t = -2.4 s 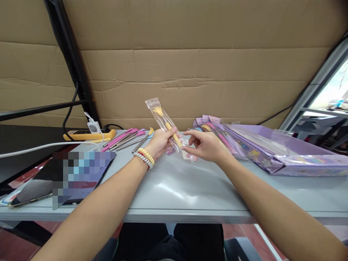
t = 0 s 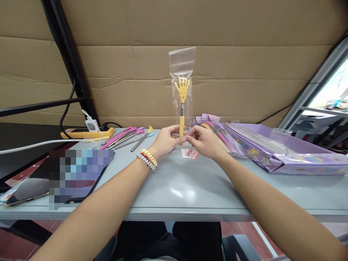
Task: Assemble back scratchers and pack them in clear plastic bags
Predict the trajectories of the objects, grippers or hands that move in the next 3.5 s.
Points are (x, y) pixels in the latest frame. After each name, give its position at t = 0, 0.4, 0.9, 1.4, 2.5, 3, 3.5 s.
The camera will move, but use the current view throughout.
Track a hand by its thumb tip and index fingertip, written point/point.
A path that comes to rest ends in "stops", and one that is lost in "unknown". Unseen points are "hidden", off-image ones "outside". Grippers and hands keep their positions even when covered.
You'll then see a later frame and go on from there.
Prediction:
yellow back scratcher: (182, 109) (177, 115) (184, 126) (187, 128) (193, 126) (194, 119) (196, 116)
clear plastic bag: (182, 98) (177, 108) (187, 121) (190, 124) (197, 118) (200, 107) (202, 104)
left hand: (192, 139)/(188, 129) (183, 137)/(181, 131) (176, 146)/(178, 143) (176, 147)/(178, 144) (184, 142)/(184, 139) (185, 138)/(185, 135) (189, 143)/(191, 137)
right hand: (185, 137)/(191, 139) (184, 137)/(188, 132) (189, 159)/(193, 150) (186, 153)/(191, 146) (185, 139)/(186, 139) (181, 144)/(187, 147) (182, 144)/(189, 147)

